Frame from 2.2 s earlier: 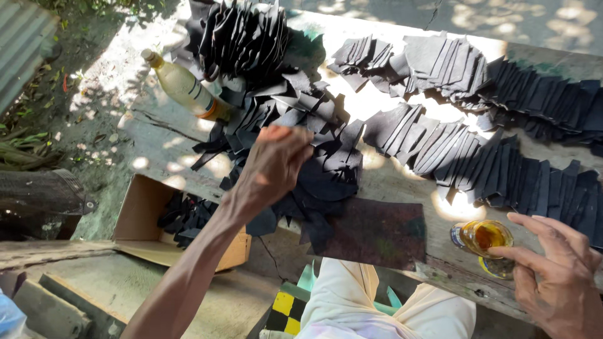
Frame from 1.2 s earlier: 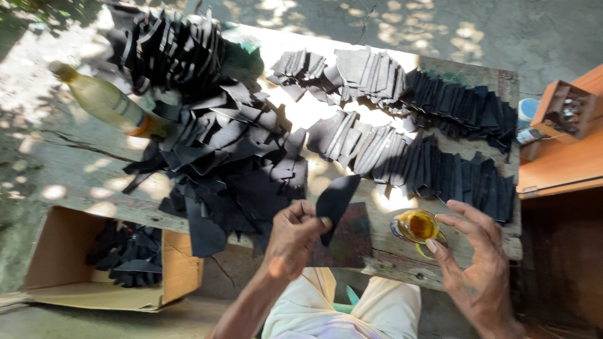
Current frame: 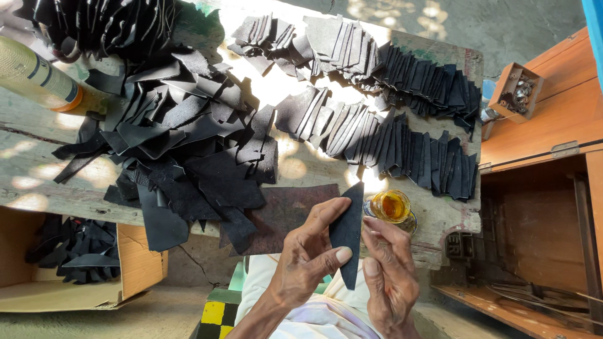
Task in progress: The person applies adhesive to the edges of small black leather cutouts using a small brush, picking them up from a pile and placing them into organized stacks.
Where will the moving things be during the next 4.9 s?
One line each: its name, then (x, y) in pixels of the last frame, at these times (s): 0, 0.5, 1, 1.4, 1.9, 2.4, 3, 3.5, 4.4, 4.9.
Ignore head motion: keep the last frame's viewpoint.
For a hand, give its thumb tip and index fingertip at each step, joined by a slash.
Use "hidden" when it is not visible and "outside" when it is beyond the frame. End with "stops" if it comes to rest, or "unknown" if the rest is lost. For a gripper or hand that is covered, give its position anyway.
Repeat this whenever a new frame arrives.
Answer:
curved black leather cutout: (348, 233) (347, 224) (336, 209) (332, 203) (341, 214) (364, 245) (344, 217) (362, 233) (350, 210) (293, 113)
left hand: (350, 256)/(347, 204) (354, 251)/(342, 194) (346, 238)/(327, 178) (343, 232)/(322, 172) (345, 242)/(336, 181) (364, 279)/(364, 212) (348, 245)/(339, 190) (365, 260)/(359, 198) (355, 237)/(345, 180) (286, 117)/(290, 89)
right hand: (369, 257)/(364, 226) (388, 264)/(374, 236) (363, 280)/(358, 239) (361, 281)/(362, 249) (371, 287)/(358, 237) (402, 243)/(392, 196) (403, 236)/(397, 222) (378, 240)/(392, 191) (357, 274)/(366, 226) (420, 233)/(399, 224)

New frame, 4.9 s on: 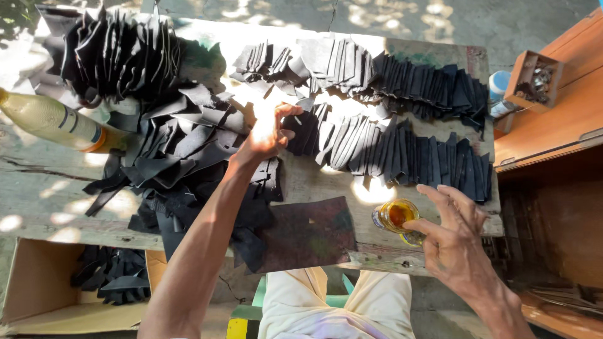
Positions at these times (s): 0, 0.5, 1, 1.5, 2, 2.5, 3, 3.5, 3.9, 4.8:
broad four-sided black leather cutout: hidden hidden hidden (203, 124) (245, 151) (99, 135) outside hidden hidden hidden
pointed black leather cutout: (171, 234) (171, 234) (171, 234) (171, 234) (171, 234) (171, 234) (171, 234) (156, 239) (117, 252) (338, 242)
left hand: (295, 135)/(297, 109) (209, 98)/(210, 87) (206, 154)/(206, 158) (196, 153)/(189, 137) (240, 172)/(228, 155) (121, 197)/(104, 172) (12, 306)/outside (147, 249)/(145, 249) (120, 271)/(121, 262) (342, 262)/(331, 258)
right hand: (432, 240)/(410, 231) (428, 226)/(405, 223) (430, 235)/(401, 222) (434, 227)/(410, 224) (425, 226)/(401, 218) (420, 220)/(394, 210) (408, 218)/(383, 208) (413, 215)/(389, 205) (425, 208)/(403, 202) (357, 246)/(401, 194)

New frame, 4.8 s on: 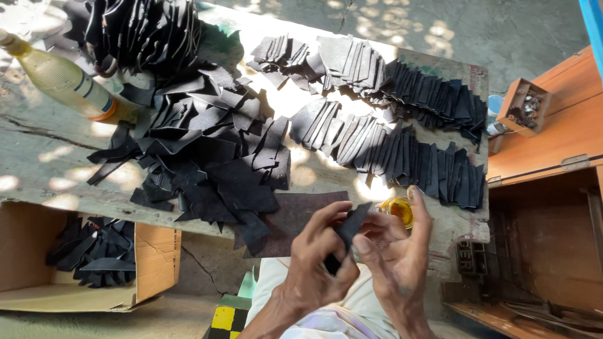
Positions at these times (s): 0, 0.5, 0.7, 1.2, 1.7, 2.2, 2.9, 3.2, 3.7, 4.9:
pointed black leather cutout: (348, 232) (361, 243) (363, 252) (365, 250) (367, 248) (360, 228) (362, 229) (370, 245) (371, 259) (304, 120)
left hand: (350, 253)/(340, 248) (361, 251)/(368, 226) (362, 258)/(370, 223) (364, 257)/(370, 219) (365, 254)/(372, 217) (362, 244)/(358, 197) (362, 242)/(362, 198) (366, 258)/(373, 214) (369, 270)/(379, 228) (298, 112)/(307, 97)
right hand: (366, 237)/(412, 191) (383, 230)/(408, 195) (391, 236)/(399, 207) (392, 245)/(390, 221) (395, 253)/(394, 218) (385, 270)/(382, 238) (396, 271)/(386, 230) (401, 261)/(396, 222) (413, 245)/(405, 206) (383, 267)/(384, 239)

